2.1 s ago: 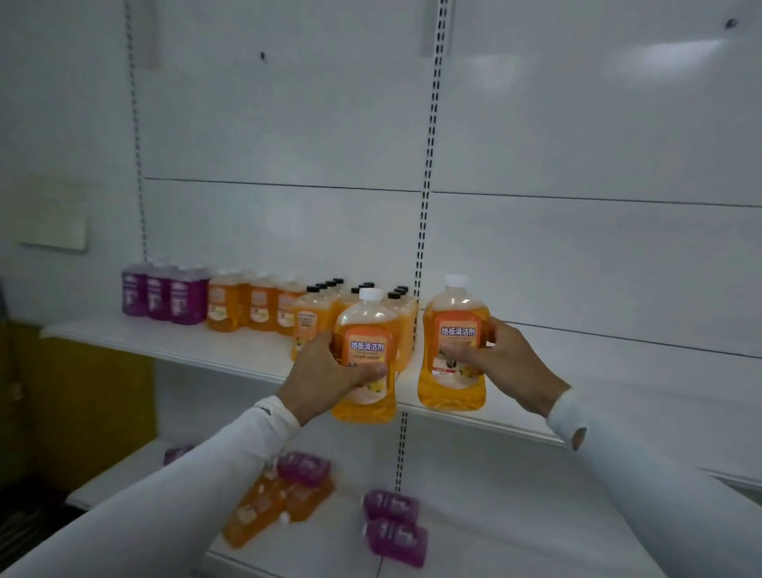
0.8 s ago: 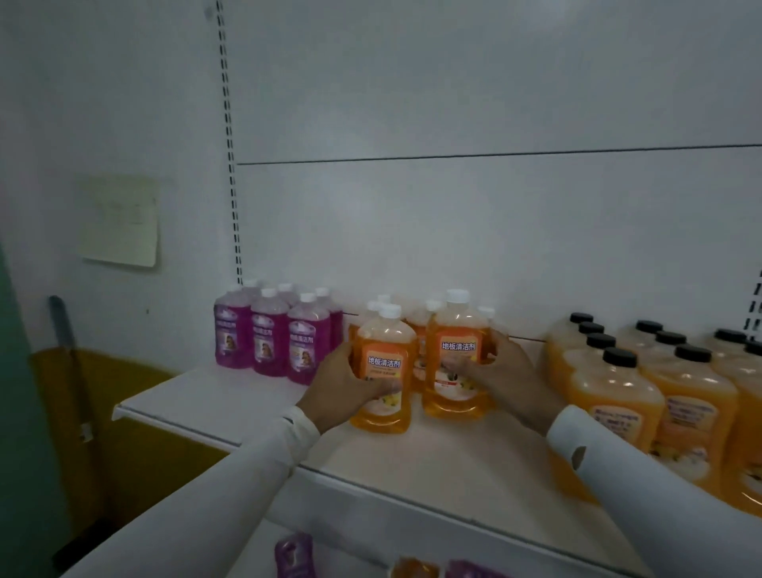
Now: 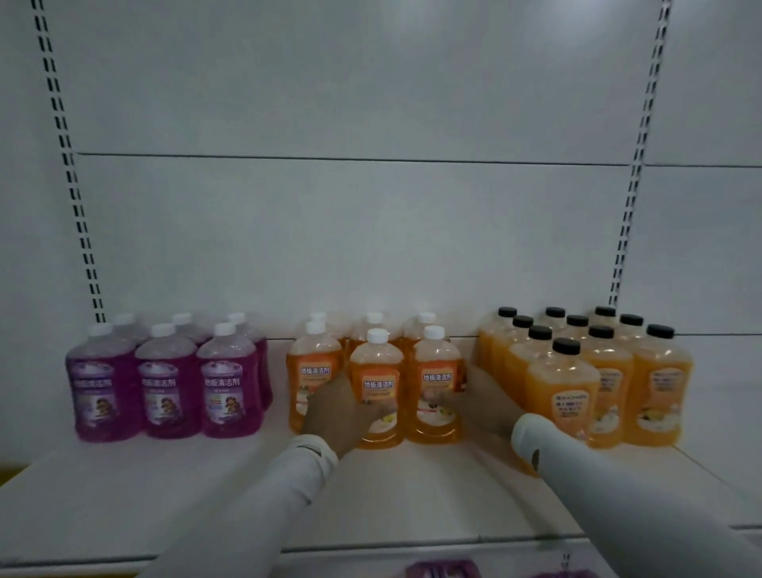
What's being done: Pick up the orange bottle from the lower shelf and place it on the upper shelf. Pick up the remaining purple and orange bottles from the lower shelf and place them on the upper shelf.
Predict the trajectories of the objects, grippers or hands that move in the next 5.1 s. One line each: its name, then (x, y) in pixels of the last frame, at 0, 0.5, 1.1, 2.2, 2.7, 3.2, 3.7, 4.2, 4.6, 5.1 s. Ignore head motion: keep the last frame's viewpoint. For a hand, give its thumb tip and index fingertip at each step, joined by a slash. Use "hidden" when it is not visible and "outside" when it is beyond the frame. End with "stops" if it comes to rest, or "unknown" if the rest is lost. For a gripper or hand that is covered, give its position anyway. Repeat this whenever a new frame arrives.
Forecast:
left hand: (399, 402)/(372, 373) (395, 391)/(366, 379) (396, 446)/(377, 418) outside outside outside outside outside outside outside
right hand: (421, 393)/(429, 367) (420, 386)/(435, 364) (438, 415)/(439, 389) outside outside outside outside outside outside outside

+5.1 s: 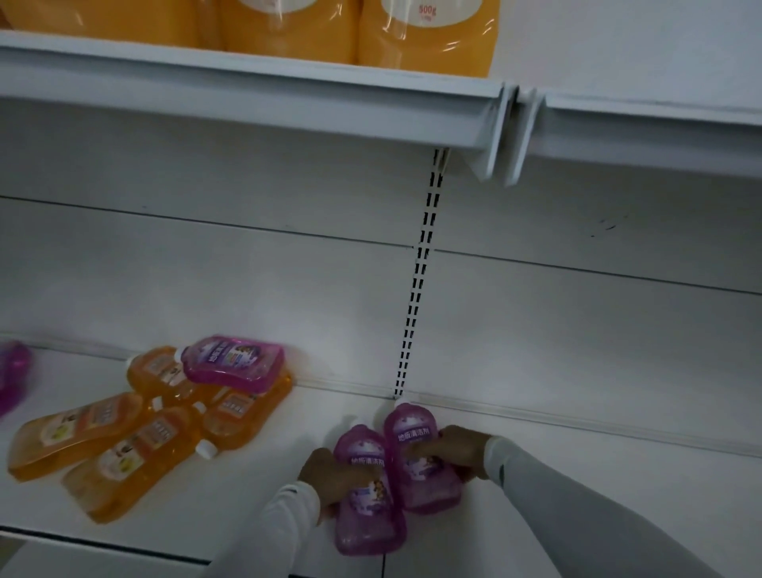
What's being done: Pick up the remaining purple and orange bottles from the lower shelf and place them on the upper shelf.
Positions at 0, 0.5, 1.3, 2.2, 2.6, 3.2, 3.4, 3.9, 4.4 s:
purple bottle with white cap: (367, 489) (338, 528) hidden outside outside outside outside outside outside
purple bottle with white cap: (420, 456) (448, 507) hidden outside outside outside outside outside outside
left hand: (382, 476)/(359, 478) (370, 546)/(334, 484) unknown
right hand: (402, 457)/(410, 458) (440, 556)/(430, 480) unknown

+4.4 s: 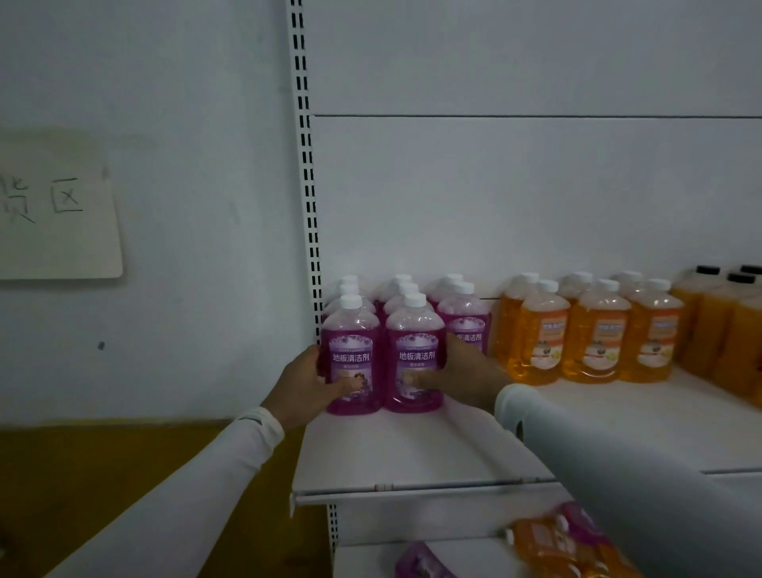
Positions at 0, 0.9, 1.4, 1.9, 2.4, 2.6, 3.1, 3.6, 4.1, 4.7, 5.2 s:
purple bottle with white cap: (351, 358) (332, 348) stops
purple bottle with white cap: (414, 355) (379, 337) stops
purple bottle with white cap: (420, 563) (420, 563) (420, 563) outside outside outside outside outside outside outside (578, 538)
purple bottle with white cap: (581, 522) (581, 522) (581, 522) (581, 522) (581, 522) (581, 522) (589, 521) (597, 529) (609, 554) outside (726, 511)
left hand: (359, 382)/(345, 355) outside outside outside/(451, 574) outside outside outside outside outside outside (618, 573)/(569, 516)
right hand: (405, 377)/(415, 337) outside/(568, 565) outside outside outside outside/(591, 569) (603, 524)/(600, 518) (605, 546)/(596, 509) (602, 565)/(595, 543) outside/(615, 560) (752, 570)/(717, 470)

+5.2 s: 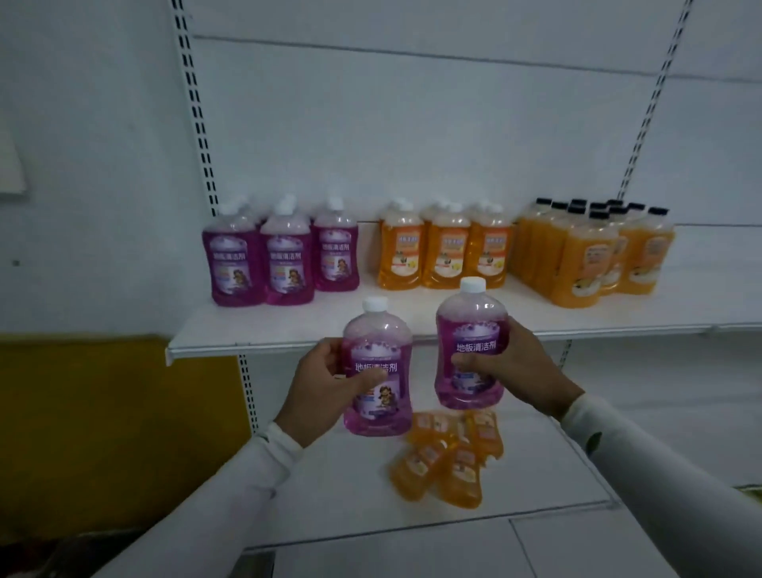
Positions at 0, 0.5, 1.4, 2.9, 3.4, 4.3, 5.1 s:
purple bottle with white cap: (376, 371) (345, 247) (226, 277) stops
purple bottle with white cap: (470, 347) (426, 243) (339, 261) stops
orange bottle with white cap: (417, 470) (417, 470) (417, 470) (417, 470) (417, 470) (421, 477) (436, 469)
orange bottle with white cap: (462, 477) (462, 477) (462, 477) (462, 477) (462, 477) (464, 478) (482, 482)
left hand: (380, 377)/(360, 349) (354, 247)/(329, 226) (228, 280)/(212, 259) (398, 307)/(406, 273) (433, 483)/(439, 464) (433, 466)/(414, 467) (445, 482)/(435, 456)
right hand: (453, 365)/(465, 320) (411, 252)/(418, 222) (319, 267)/(338, 241) (450, 289)/(467, 276) (488, 461)/(509, 460) (463, 462)/(468, 467) (471, 476)/(490, 472)

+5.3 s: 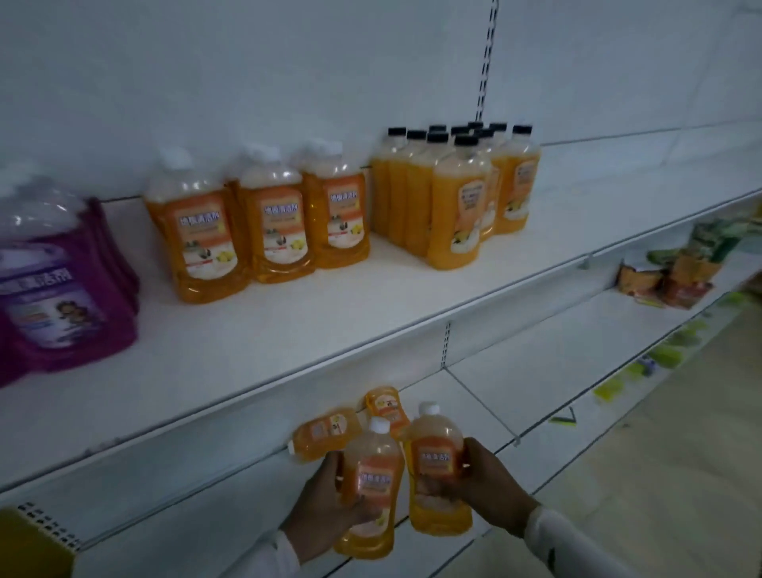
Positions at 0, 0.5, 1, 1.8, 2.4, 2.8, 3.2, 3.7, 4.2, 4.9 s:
orange bottle with white cap: (370, 491) (462, 326) (269, 276) (205, 268) (148, 273) stops
orange bottle with white cap: (437, 472) (583, 295) (407, 227) (283, 241) (271, 246) stops
orange bottle with white cap: (386, 408) (386, 408) (386, 408) (386, 408) (386, 408) (386, 408) (386, 408) (386, 408) (386, 408) (393, 427)
left hand: (387, 513)/(365, 459) (505, 355)/(459, 289) (290, 298)/(240, 228) (224, 273)/(184, 233) (234, 309)/(223, 279) (303, 341)/(269, 305) (528, 484)/(472, 436) (398, 492)/(373, 472) (354, 442)/(331, 428) (349, 422)/(329, 443)
right hand: (423, 490)/(441, 454) (593, 322)/(577, 271) (409, 245)/(405, 200) (278, 252)/(280, 215) (300, 258)/(303, 224) (378, 290)/(381, 260) (546, 426)/(529, 378) (462, 472)/(456, 448) (400, 417)/(387, 404) (393, 422)/(367, 414)

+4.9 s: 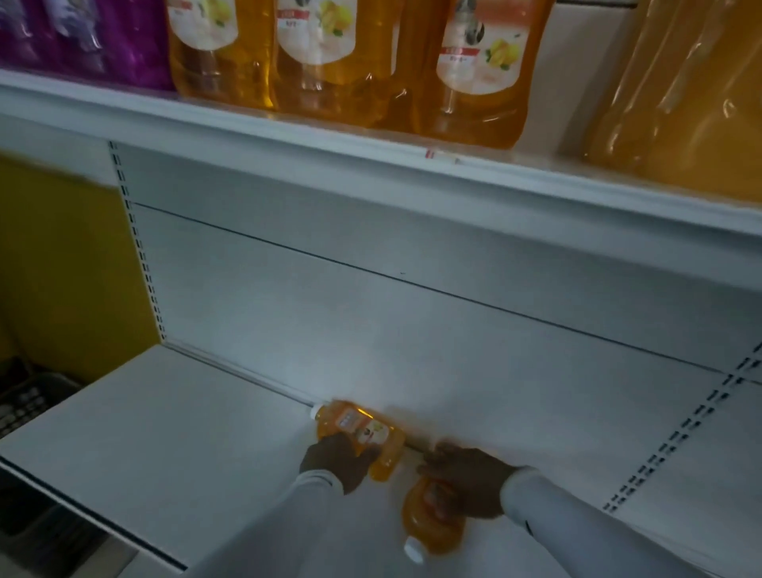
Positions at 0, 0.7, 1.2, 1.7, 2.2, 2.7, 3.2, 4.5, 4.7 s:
orange bottle with white cap: (361, 434) (361, 442) (365, 483) (369, 509) (348, 538) hidden outside outside outside
orange bottle with white cap: (433, 512) outside outside (451, 571) outside hidden hidden outside outside
left hand: (382, 443)/(351, 445) (388, 442)/(337, 450) (389, 476)/(352, 466) (393, 525)/(368, 497) outside/(345, 491) unknown
right hand: (436, 504)/(416, 459) (430, 549)/(457, 569) (429, 549)/(454, 563) (428, 540)/(453, 537) outside/(544, 536) unknown

